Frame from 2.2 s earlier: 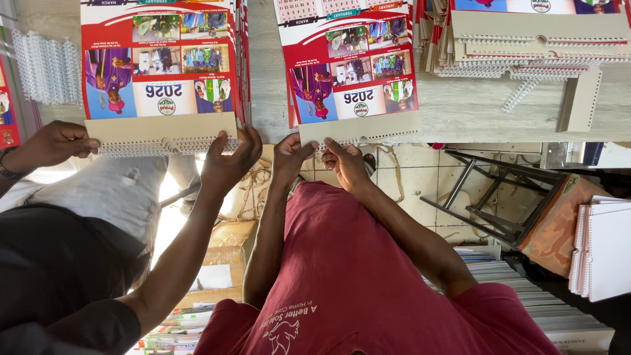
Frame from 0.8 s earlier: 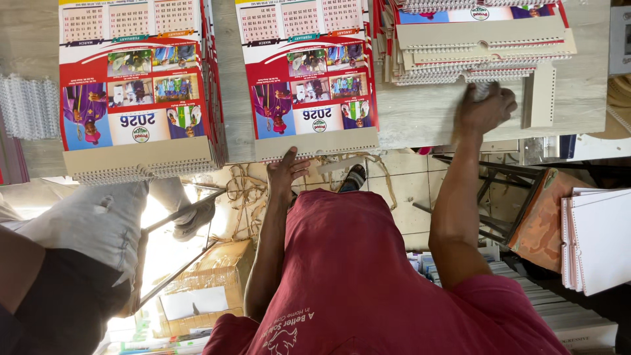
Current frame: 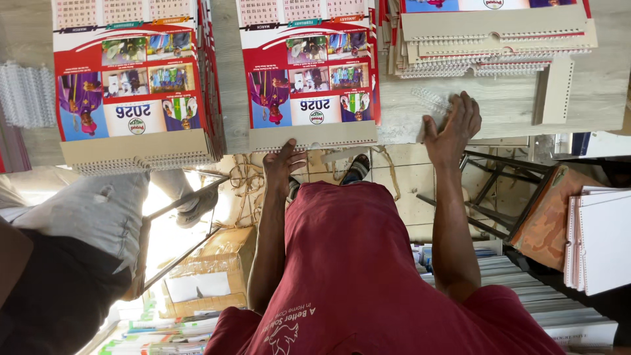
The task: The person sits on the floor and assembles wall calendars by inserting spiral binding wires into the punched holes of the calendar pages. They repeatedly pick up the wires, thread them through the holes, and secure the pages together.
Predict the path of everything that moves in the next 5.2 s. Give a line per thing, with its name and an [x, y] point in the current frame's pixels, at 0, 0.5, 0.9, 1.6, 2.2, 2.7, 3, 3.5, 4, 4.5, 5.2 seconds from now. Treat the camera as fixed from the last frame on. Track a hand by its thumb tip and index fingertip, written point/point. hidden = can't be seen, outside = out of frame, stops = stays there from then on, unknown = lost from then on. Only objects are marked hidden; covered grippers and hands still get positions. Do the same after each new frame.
2026 wall calendar with cardboard header: [309, 61] [310, 63] [311, 64] [307, 63] [306, 63] [307, 56] [306, 60] [309, 59] [310, 60] [301, 44] outside
white spiral binding wire: [279, 148] [280, 150] [285, 149] [276, 151] [276, 149] [279, 147] [276, 149] [278, 146] [289, 153] [298, 159] outside
white spiral binding wire: [432, 104] [426, 120] [404, 124] [352, 146] [342, 148] [350, 143] [346, 146] [345, 144] [354, 145] [371, 142] outside
left hand: [295, 142]/[289, 158] [309, 144]/[305, 152] [312, 144]/[312, 148] [314, 141]/[317, 146] [323, 146]/[322, 149] [329, 141]/[325, 145] [328, 142]/[326, 147] [329, 141]/[322, 152] [277, 149]/[278, 159] [284, 163]/[284, 164] outside
right hand: [421, 118]/[452, 99] [428, 127]/[432, 124] [411, 122]/[398, 119] [336, 150]/[332, 147] [328, 148]/[334, 149] [339, 136]/[335, 149] [359, 133]/[359, 145] [376, 127]/[366, 152] [364, 137]/[363, 148] [384, 129]/[376, 146] outside

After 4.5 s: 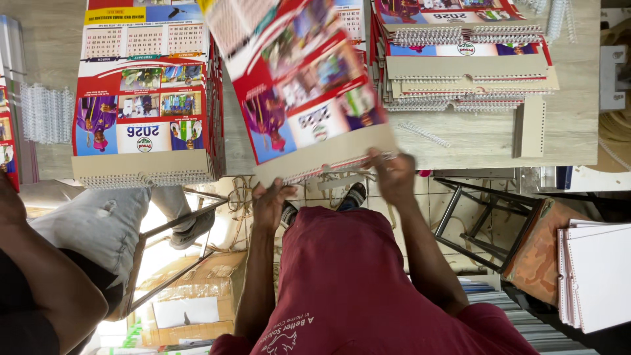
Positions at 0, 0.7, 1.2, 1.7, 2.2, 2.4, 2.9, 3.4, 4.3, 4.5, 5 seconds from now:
2026 wall calendar with cardboard header: [298, 74] outside [455, 1] [454, 32] stops
red 2026 calendar pages: [350, 25] [350, 25] [350, 25] [350, 25] [289, 85] [284, 87] [282, 90] [281, 88] [274, 86] [281, 81] [284, 79]
white spiral binding wire: [293, 178] [431, 27] [430, 30] [425, 32] hidden hidden hidden hidden hidden hidden hidden
white spiral binding wire: [359, 162] [500, 25] [488, 29] [505, 29] hidden hidden hidden hidden hidden hidden hidden
left hand: [279, 181]/[279, 182] [413, 16]/[381, 13] [414, 17]/[398, 35] [341, 113]/[331, 131] [343, 135]/[335, 146] [341, 135]/[334, 146] [341, 134]/[336, 146] [343, 138]/[338, 138] [352, 114]/[347, 115] [347, 114]/[345, 117] [300, 111]/[291, 106]
right hand: [371, 150]/[364, 166] [528, 13]/[549, 27] [519, 21]/outside [380, 155]/[375, 151] [362, 148]/[369, 150] [368, 151]/[369, 151] [370, 142]/[370, 151] [360, 147]/[366, 160] [346, 152]/[357, 163] [358, 149]/[370, 157] [345, 176]/[353, 143]

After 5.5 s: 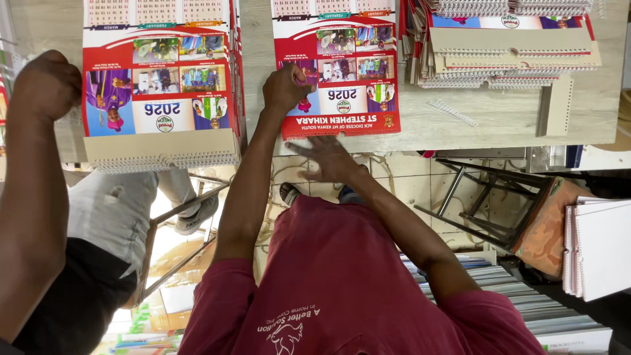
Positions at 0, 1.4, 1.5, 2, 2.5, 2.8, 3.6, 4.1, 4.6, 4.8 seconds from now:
red 2026 calendar pages: [336, 53] [335, 68] stops
punched cardboard header strip: [559, 105] [563, 96] [561, 98] outside [389, 135] [370, 141] [354, 148] stops
white spiral binding wire: hidden hidden hidden hidden hidden hidden hidden [480, 101] [453, 118] [453, 120]
left hand: [315, 86]/[301, 81] [301, 150]/[301, 149] [301, 150]/[301, 150] [303, 149]/[304, 151] [303, 150]/[307, 150] [299, 150]/[304, 153] [294, 153]/[302, 158] stops
right hand: [297, 174]/[289, 142] [544, 105]/[553, 121] [542, 103]/[554, 120] [603, 94]/[616, 86] [414, 157]/[411, 133] [398, 153]/[397, 129] [412, 124]/[408, 114] [483, 117]/[479, 116] [448, 128]/[482, 109] [454, 131]/[472, 132]

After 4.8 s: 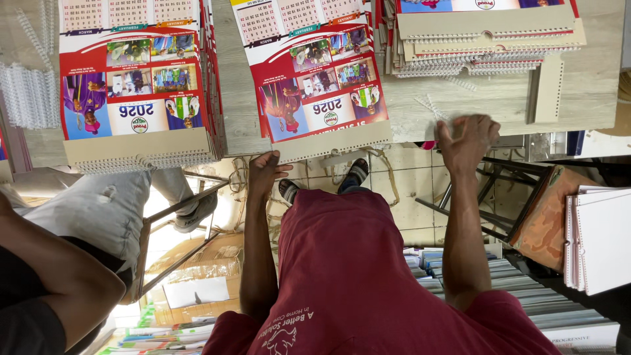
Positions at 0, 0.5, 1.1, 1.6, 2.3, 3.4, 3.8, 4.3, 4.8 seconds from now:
red 2026 calendar pages: [312, 67] [312, 68] [312, 75] [309, 71] [310, 70] [311, 67] [308, 68] [299, 68] [302, 70]
punched cardboard header strip: [331, 142] [332, 142] [331, 141] [327, 133] [329, 132] [327, 130] [320, 134] [304, 142] [307, 140]
white spiral binding wire: [436, 110] [436, 110] [436, 110] [436, 110] [436, 110] [436, 110] [436, 110] [428, 112] [345, 152]
white spiral binding wire: [435, 112] [398, 136] [311, 161] [304, 155] [305, 151] [300, 145] [293, 148] [273, 152] [273, 153]
left hand: [276, 152]/[283, 158] [277, 151]/[285, 157] [277, 150]/[286, 153] [276, 147]/[286, 152] [288, 154]/[289, 150] [284, 148]/[286, 148] [290, 142]/[294, 151] [303, 145]/[304, 153] [311, 146]/[315, 147]
right hand: [436, 124]/[455, 123] [411, 144]/[406, 139] [296, 166]/[289, 166] [290, 161]/[287, 156] [291, 157]/[296, 174] [325, 134]/[326, 150] [317, 141]/[317, 157] [431, 121]/[436, 117] [337, 155]/[331, 150]

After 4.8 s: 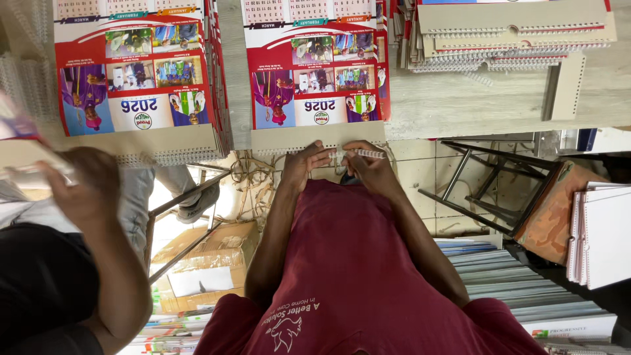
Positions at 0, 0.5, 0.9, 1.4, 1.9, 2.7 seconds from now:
white spiral binding wire: [359, 153] [351, 150] [355, 142] [354, 150] [346, 149] [353, 150]
white spiral binding wire: [282, 150] [283, 148] [286, 146] [285, 153] [278, 149] [289, 163]
left hand: [322, 144]/[325, 144] [327, 145]/[327, 146] [334, 143]/[330, 143] [335, 146]/[333, 148] [337, 145]/[324, 157] [282, 161]/[286, 163]
right hand: [350, 154]/[344, 149] [339, 148]/[340, 145] [346, 145]/[343, 155] [367, 140]/[366, 148] [371, 133]/[369, 150] [358, 137]/[357, 158]

